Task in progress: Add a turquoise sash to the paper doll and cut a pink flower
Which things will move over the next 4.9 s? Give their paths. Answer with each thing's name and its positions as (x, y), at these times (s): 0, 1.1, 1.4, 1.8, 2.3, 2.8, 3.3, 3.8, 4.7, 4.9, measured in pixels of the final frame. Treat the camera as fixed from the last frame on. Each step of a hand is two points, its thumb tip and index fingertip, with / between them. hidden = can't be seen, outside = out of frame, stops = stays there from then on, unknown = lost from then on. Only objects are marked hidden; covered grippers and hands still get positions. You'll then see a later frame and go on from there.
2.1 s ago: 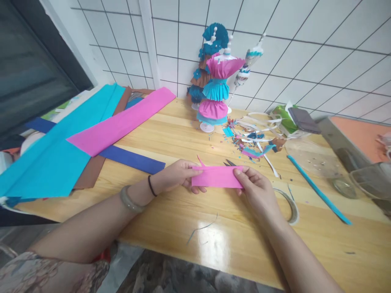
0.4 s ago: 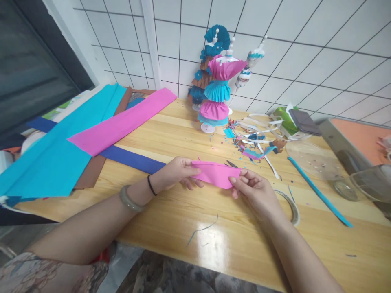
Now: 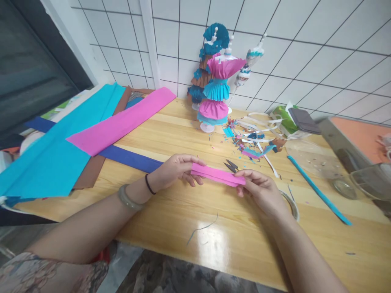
small pink crepe paper strip: (218, 176) (216, 176) (215, 176) (214, 174) (212, 185) (213, 190) (211, 184) (206, 178) stops
left hand: (200, 168)/(205, 167) (196, 161)/(200, 169) (203, 171)/(199, 168) (202, 170)/(202, 164) (207, 188)/(210, 181) (210, 180)/(207, 184) (202, 166)/(200, 170) (213, 181)/(211, 180) (206, 163)/(208, 170) (208, 171)/(208, 172)
right hand: (237, 179)/(236, 178) (243, 182)/(236, 182) (230, 181)/(233, 181) (228, 182)/(230, 174) (213, 191)/(210, 189) (211, 190)/(209, 193) (214, 189)/(217, 200) (212, 186)/(210, 196) (214, 186)/(212, 198) (215, 185)/(212, 199)

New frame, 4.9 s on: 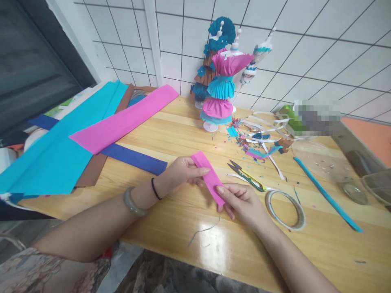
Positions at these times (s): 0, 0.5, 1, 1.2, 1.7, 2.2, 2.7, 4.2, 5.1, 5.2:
small pink crepe paper strip: (210, 178) (209, 186) (208, 179) (207, 175) (209, 175) (208, 174) (210, 174) (215, 179) (218, 180) (218, 180)
left hand: (211, 172)/(211, 172) (211, 177)/(212, 178) (214, 186)/(214, 180) (213, 183)/(213, 175) (215, 185)/(214, 180) (214, 181)/(214, 179) (216, 185)/(215, 181) (217, 191)/(216, 183) (218, 193)/(220, 186) (218, 192)/(220, 185)
right hand: (218, 187)/(215, 201) (219, 195)/(212, 193) (217, 199)/(210, 197) (217, 197)/(210, 195) (216, 190)/(214, 192) (214, 191)/(214, 194) (214, 190)/(214, 194) (217, 186)/(217, 186) stops

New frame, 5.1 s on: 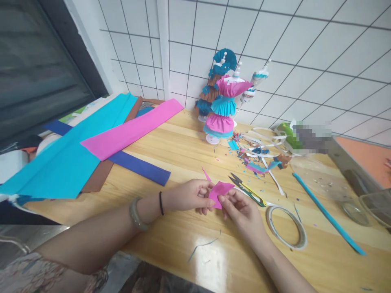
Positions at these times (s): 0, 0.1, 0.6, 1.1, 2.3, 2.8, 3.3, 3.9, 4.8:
small pink crepe paper strip: (219, 193) (220, 193) (217, 194) (217, 193) (214, 184) (215, 185) (214, 184) (212, 190) (211, 192)
left hand: (220, 206)/(221, 198) (219, 205)/(221, 198) (220, 202)/(222, 191) (218, 201)/(220, 194) (216, 193)/(214, 193) (218, 194)/(214, 196) (221, 197)/(218, 200) (218, 206)/(218, 198) (215, 189)/(215, 188)
right hand: (219, 198)/(219, 200) (219, 198)/(220, 200) (217, 198)/(216, 199) (217, 198)/(216, 199) (225, 193)/(224, 188) (220, 200)/(216, 198) (222, 199)/(219, 198) (220, 199)/(219, 198) (224, 200)/(217, 200)

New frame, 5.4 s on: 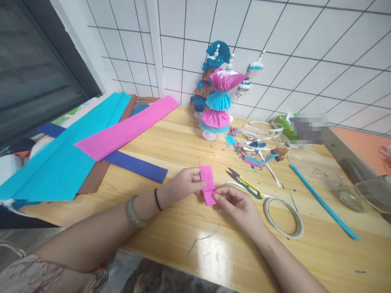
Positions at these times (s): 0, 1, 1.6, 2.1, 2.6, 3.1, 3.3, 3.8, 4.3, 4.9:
small pink crepe paper strip: (208, 185) (210, 187) (210, 184) (209, 185) (209, 186) (211, 187) (212, 187) (209, 187) (212, 196) (213, 197)
left hand: (210, 186)/(213, 180) (217, 196)/(217, 190) (215, 194)/(214, 191) (217, 194)/(214, 194) (215, 198)/(214, 194) (213, 202)/(216, 196) (215, 201)/(216, 197) (216, 195)/(213, 198) (216, 205)/(217, 202) (218, 207)/(217, 203)
right hand: (214, 196)/(213, 198) (216, 193)/(220, 191) (217, 197)/(212, 194) (216, 198)/(212, 198) (214, 196)/(214, 196) (215, 194)/(215, 197) (215, 194)/(216, 197) (214, 195)/(216, 194) (218, 191)/(213, 196) (218, 192)/(218, 198)

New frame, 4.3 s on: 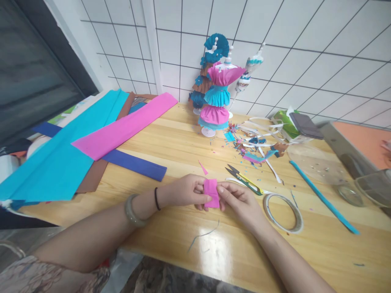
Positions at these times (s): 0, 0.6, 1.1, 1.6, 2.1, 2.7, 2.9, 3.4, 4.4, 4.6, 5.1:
left hand: (215, 202)/(216, 199) (217, 204)/(216, 200) (218, 198)/(214, 201) (216, 191)/(212, 196) (216, 190)/(212, 195) (215, 190)/(213, 197) (215, 189)/(213, 197) (215, 195)/(213, 196) (210, 196)/(215, 196) (209, 195)/(214, 195) (212, 193)/(214, 193)
right hand: (218, 188)/(213, 193) (218, 189)/(218, 195) (216, 188)/(217, 194) (220, 186)/(220, 186) (215, 191)/(216, 194) (215, 191)/(218, 194) (215, 191)/(218, 194) (215, 191)/(216, 187) (220, 194)/(220, 197) (221, 194)/(219, 199) (216, 196)/(221, 193)

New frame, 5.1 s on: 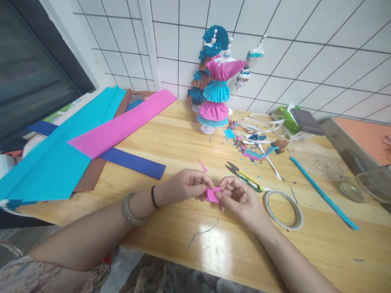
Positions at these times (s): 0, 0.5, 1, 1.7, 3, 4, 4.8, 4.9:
small pink crepe paper strip: (213, 195) (212, 191) (212, 195) (212, 185) stops
right hand: (215, 194)/(220, 191) (215, 191)/(214, 186) (215, 189)/(215, 195) (213, 190)/(212, 190) (213, 190)/(209, 190) (213, 191)/(212, 196) stops

